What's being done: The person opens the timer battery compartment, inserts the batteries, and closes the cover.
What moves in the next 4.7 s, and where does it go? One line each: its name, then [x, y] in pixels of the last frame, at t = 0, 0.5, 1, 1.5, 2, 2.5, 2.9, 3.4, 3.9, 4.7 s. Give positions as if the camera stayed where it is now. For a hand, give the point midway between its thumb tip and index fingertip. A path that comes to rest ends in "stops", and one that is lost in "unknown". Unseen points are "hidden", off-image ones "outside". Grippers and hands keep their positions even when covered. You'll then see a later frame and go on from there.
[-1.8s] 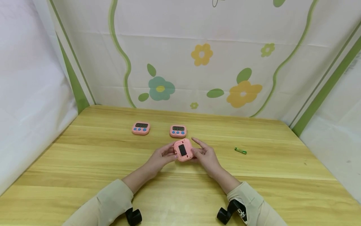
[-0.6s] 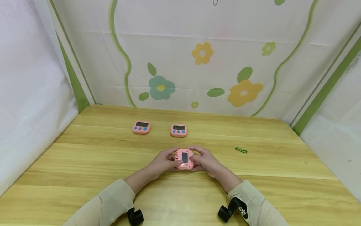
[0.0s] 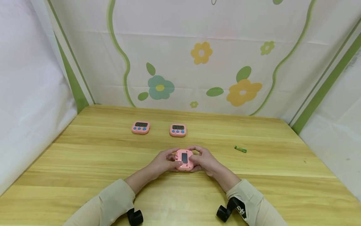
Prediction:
pink battery cover: [191, 159] [191, 159] [191, 159] [192, 159] [192, 157] [194, 155] [200, 145] [208, 142] stops
right hand: [187, 157] [187, 157] [188, 157] [188, 156] [189, 153] [195, 149] [206, 141] [214, 140] stops

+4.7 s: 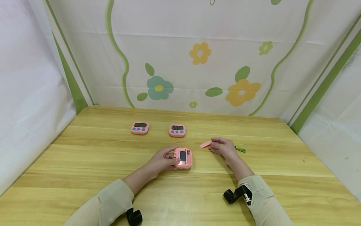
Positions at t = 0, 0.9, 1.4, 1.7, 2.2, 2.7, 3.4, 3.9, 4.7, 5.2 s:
green battery: [240, 149] [240, 149] [240, 149] [240, 149] [240, 148] [239, 149] [239, 150] [240, 147] [231, 139] [214, 139]
right hand: [212, 142] [226, 134] [242, 139] [245, 142] [243, 147] [242, 149] [242, 150] [243, 148] [232, 140] [214, 140]

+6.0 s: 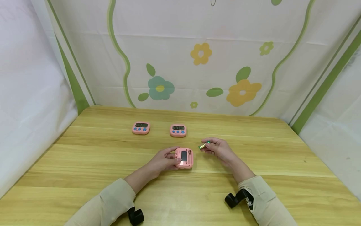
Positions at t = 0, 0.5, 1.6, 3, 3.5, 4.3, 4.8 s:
green battery: [204, 145] [203, 149] [197, 151] [189, 156] stops
right hand: [204, 144] [202, 146] [195, 151] [189, 154] stops

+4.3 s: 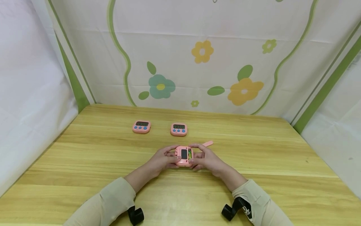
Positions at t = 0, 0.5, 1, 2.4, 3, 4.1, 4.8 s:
right hand: [189, 155] [189, 154] [189, 155] [210, 138] [215, 138] [211, 142] [210, 144]

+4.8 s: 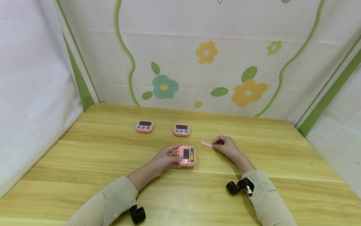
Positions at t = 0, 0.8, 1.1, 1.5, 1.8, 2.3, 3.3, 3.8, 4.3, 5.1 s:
pink battery cover: [206, 144] [207, 145] [207, 145] [208, 145] [208, 144] [206, 143] [205, 147] [206, 148] [205, 150] [196, 153]
right hand: [213, 145] [210, 145] [210, 146] [211, 146] [211, 145] [212, 142] [208, 143] [207, 145] [205, 147] [196, 150]

